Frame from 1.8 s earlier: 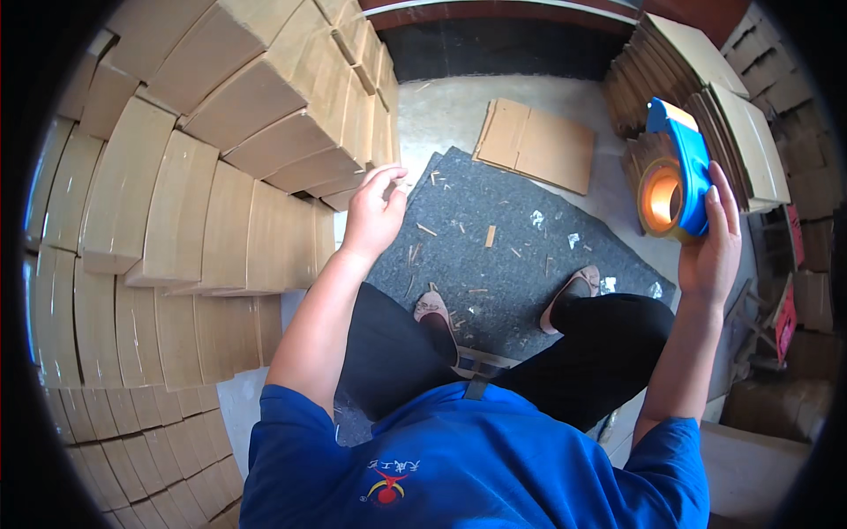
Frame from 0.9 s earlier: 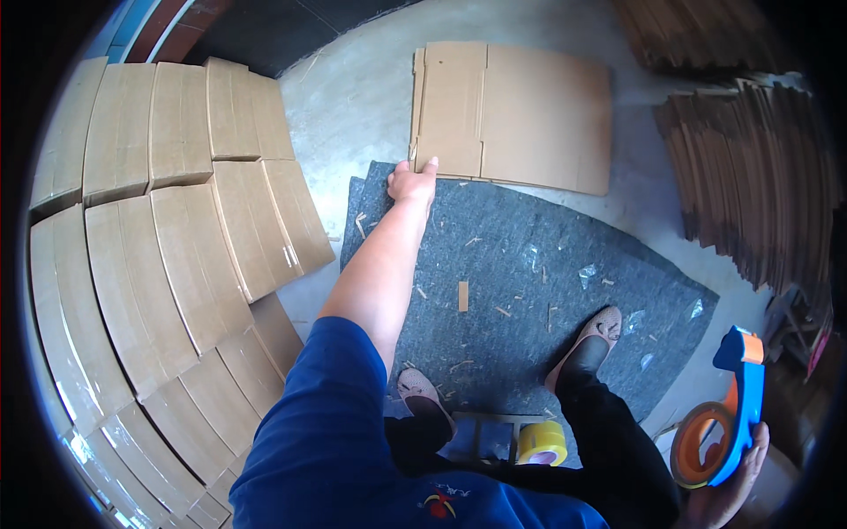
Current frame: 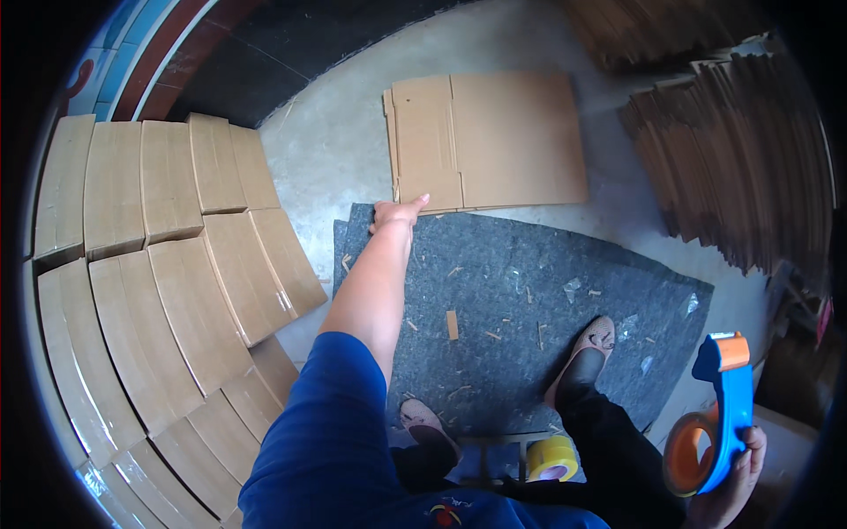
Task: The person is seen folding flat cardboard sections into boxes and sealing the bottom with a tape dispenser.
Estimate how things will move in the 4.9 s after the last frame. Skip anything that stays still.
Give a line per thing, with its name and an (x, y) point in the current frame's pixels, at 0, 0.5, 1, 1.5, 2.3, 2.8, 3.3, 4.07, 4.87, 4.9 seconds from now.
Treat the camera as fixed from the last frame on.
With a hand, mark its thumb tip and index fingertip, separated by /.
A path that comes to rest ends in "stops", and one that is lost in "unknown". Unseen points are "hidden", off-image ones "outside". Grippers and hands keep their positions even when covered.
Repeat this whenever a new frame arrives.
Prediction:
blue and orange tape dispenser: (717, 417) (717, 420) (723, 457) (744, 444) (591, 484) (521, 449) (548, 472) (546, 464) (537, 462) (537, 461)
brown cardboard box: (487, 140) (494, 137) (457, 256) (501, 329) (481, 441) (490, 447) (482, 451) (479, 451) (494, 437) (495, 441)
small stack of flat cardboard: (390, 143) (399, 141) (375, 293) (428, 332) (540, 406) stops
left hand: (423, 201)/(386, 211) (434, 197)/(416, 201) (445, 328)/(440, 320) (461, 360)/(441, 345) (478, 456)/(466, 441) (492, 434)/(467, 399) (465, 411)/(460, 403) (481, 442)/(478, 418) (498, 387)/(503, 364) (501, 377)/(515, 350)
right hand: (746, 452)/(747, 427) (745, 457)/(746, 429) (747, 503)/(754, 472) (761, 495)/(773, 458) (595, 496)/(597, 480) (486, 455)/(511, 430) (499, 457)/(513, 438) (522, 456)/(532, 440) (508, 451)/(521, 434) (509, 451)/(522, 434)

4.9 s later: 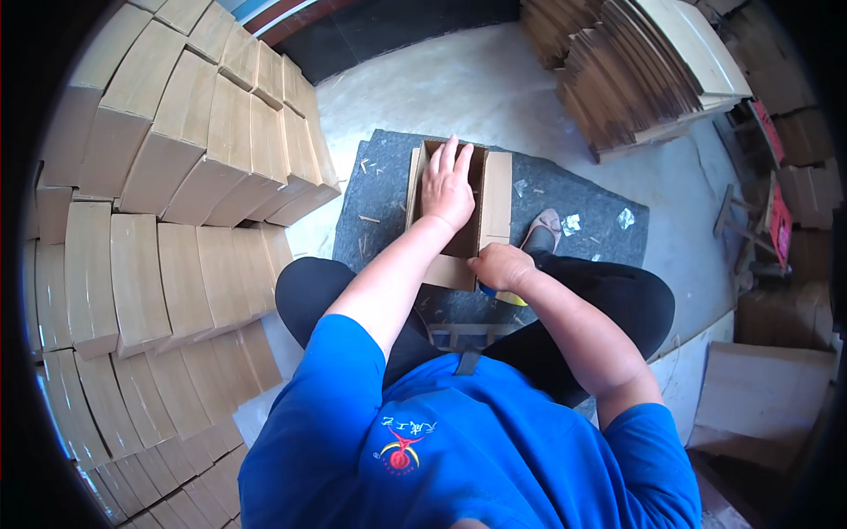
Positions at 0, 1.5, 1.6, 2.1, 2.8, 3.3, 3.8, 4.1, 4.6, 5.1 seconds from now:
blue and orange tape dispenser: (500, 291) (517, 259) (514, 264) (518, 287) (526, 279) (539, 266) (543, 131) (542, 146) (532, 168) (496, 174)
brown cardboard box: (458, 222) (449, 200) (445, 203) (447, 204) (444, 210) (447, 216) (446, 198) (453, 191) (430, 204) (430, 204)
left hand: (462, 179)/(468, 145) (460, 203)/(421, 186) (450, 212)/(420, 186) (458, 217)/(441, 186) (464, 238)/(448, 210) (458, 273)/(459, 222) (446, 247)/(449, 246) (444, 251)/(451, 223) (462, 116)/(498, 147) (443, 145)/(459, 154)
right hand: (472, 261)/(484, 264) (450, 257)/(471, 224) (444, 264)/(463, 225) (456, 300)/(470, 244) (476, 277)/(473, 240) (487, 270)/(488, 238) (552, 131)/(570, 98) (564, 146)/(570, 134) (561, 161)/(562, 150) (520, 161)/(518, 159)

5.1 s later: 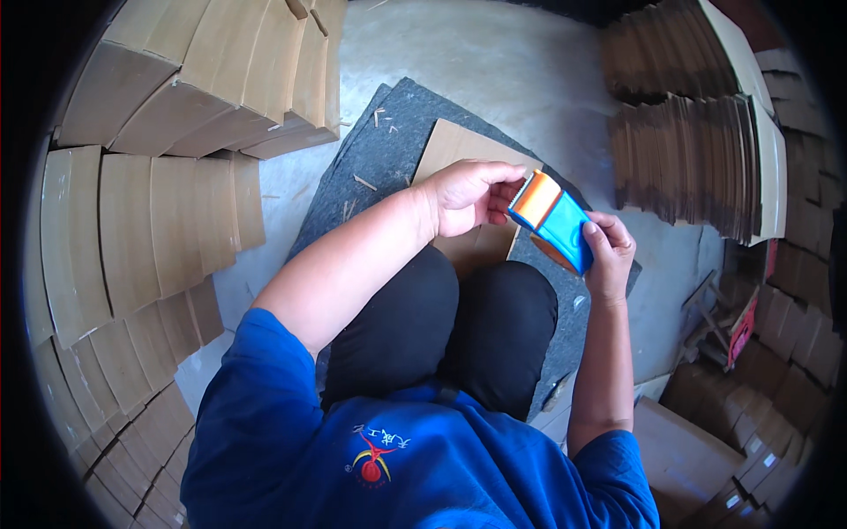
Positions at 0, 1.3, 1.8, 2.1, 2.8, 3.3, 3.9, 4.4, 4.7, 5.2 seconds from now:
blue and orange tape dispenser: (553, 222) (542, 215) (588, 235) (551, 220) (576, 215) (632, 317) (518, 317) (501, 300) stops
brown cardboard box: (474, 241) (475, 218) (477, 225) (477, 223) (471, 236) (471, 236) (471, 236) (471, 236) (473, 224) (476, 240)
left hand: (515, 167)/(527, 184) (472, 154)/(471, 141) (502, 180)/(487, 177) (496, 181)/(485, 178) (436, 138)/(425, 118) (617, 247)/(631, 281) (424, 257)/(428, 256) (414, 244)/(409, 248) (420, 246)/(412, 246) (466, 319)/(470, 259)
right hand: (586, 224)/(583, 217) (562, 212)/(566, 213) (598, 230)/(605, 230) (556, 216)/(570, 215) (596, 217)/(597, 217) (672, 340)/(675, 319) (537, 319)/(547, 304) (516, 299)/(525, 285) (518, 301)/(527, 288) (512, 302)/(518, 289)

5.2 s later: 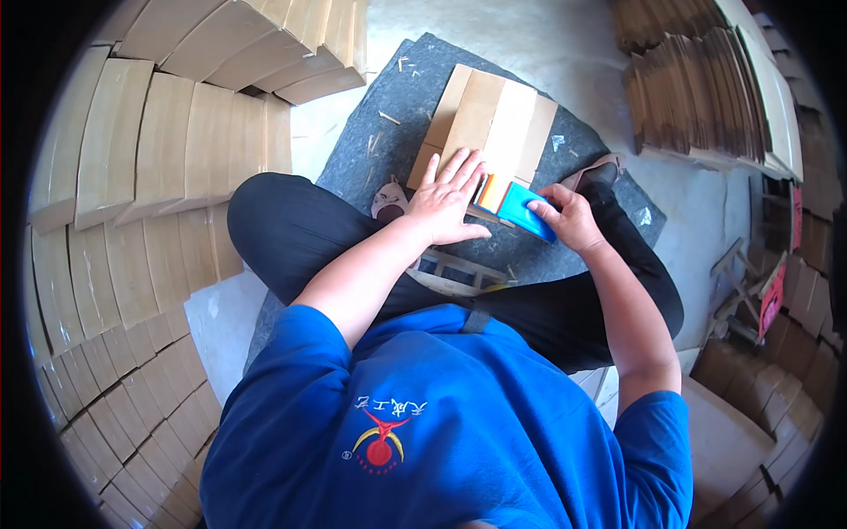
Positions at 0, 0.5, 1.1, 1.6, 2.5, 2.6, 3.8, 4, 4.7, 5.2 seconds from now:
blue and orange tape dispenser: (516, 206) (565, 222) (498, 202) (519, 265) (561, 177) (559, 170) (576, 217) (569, 226) (533, 218) (564, 237)
brown cardboard box: (490, 139) hidden hidden (488, 139) (491, 139) (491, 138) (512, 145) stops
right hand: (529, 205)/(536, 198) (574, 221)/(587, 215) (504, 198)/(517, 199) (481, 254)/(482, 250) (527, 153)/(539, 121) (525, 147)/(536, 114) (575, 188)/(573, 186) (564, 207)/(574, 204) (529, 193)/(546, 196) (560, 212)/(567, 210)

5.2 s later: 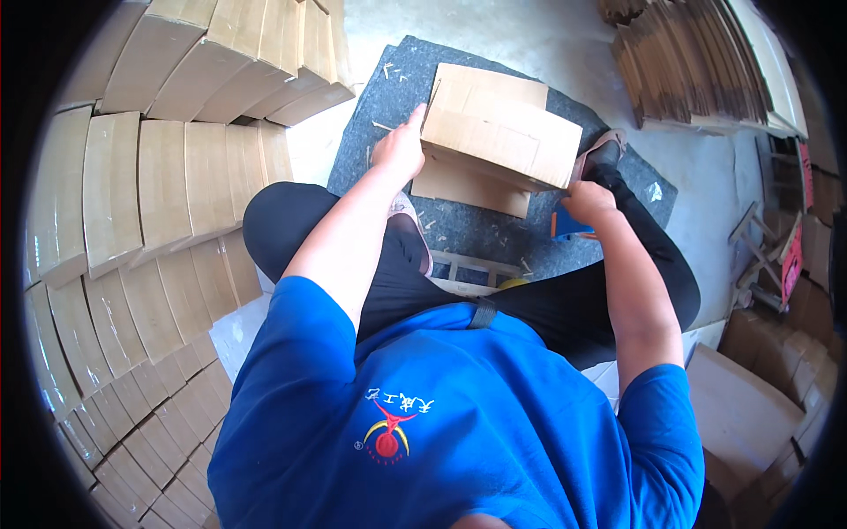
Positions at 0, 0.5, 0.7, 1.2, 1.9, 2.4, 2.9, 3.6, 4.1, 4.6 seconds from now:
blue and orange tape dispenser: (570, 222) (582, 211) (571, 181) (586, 220) (558, 215) (581, 212) (554, 177) (517, 127) (501, 123) (500, 124)
brown cardboard box: (500, 136) (499, 134) (495, 127) (495, 154) (495, 141) (497, 133) (470, 124) (470, 124) (470, 124) (457, 127)
left hand: (407, 144)/(412, 103) (412, 124)/(400, 105) (411, 113)/(405, 97) (456, 109)/(428, 91) (443, 100)/(428, 93) (442, 102)/(421, 91) (472, 118)/(515, 148) (413, 101)/(412, 109) (420, 112)/(420, 119) (408, 118)/(404, 119)
right hand: (563, 198)/(569, 194) (577, 195)/(591, 191) (581, 165)/(590, 164) (571, 198)/(595, 173) (549, 202)/(570, 177) (577, 196)/(589, 188) (579, 175)/(580, 162) (525, 115)/(542, 109) (505, 110)/(523, 104) (507, 111)/(526, 107)

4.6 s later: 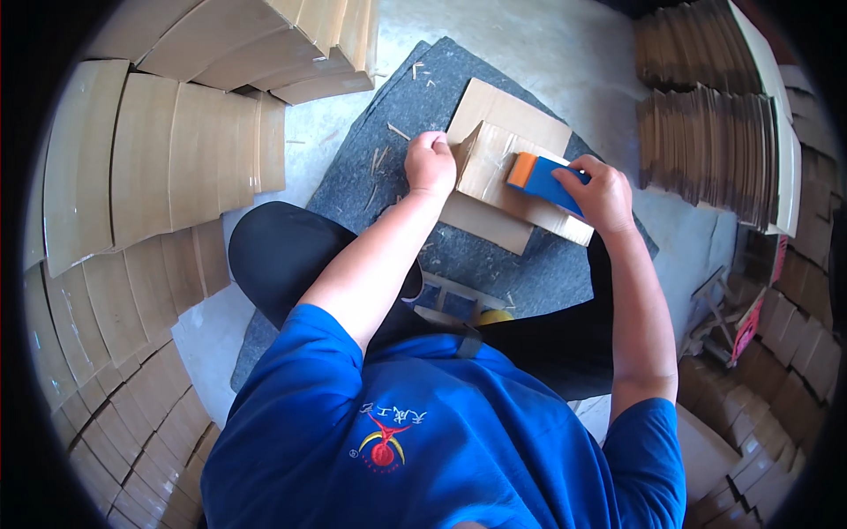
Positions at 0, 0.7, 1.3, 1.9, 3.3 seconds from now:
blue and orange tape dispenser: (547, 183) (617, 227) (608, 224) (617, 234) (607, 249)
brown cardboard box: (516, 183) (552, 188) (566, 198) (571, 202) (563, 197)
left hand: (446, 138)/(440, 136) (474, 137)/(464, 134) (550, 189)/(548, 150) (581, 245)/(592, 185) (581, 236)/(606, 195)
right hand: (560, 175)/(575, 173) (627, 224)/(633, 217) (619, 221)/(625, 216) (626, 231)/(628, 226) (579, 227)/(585, 204)

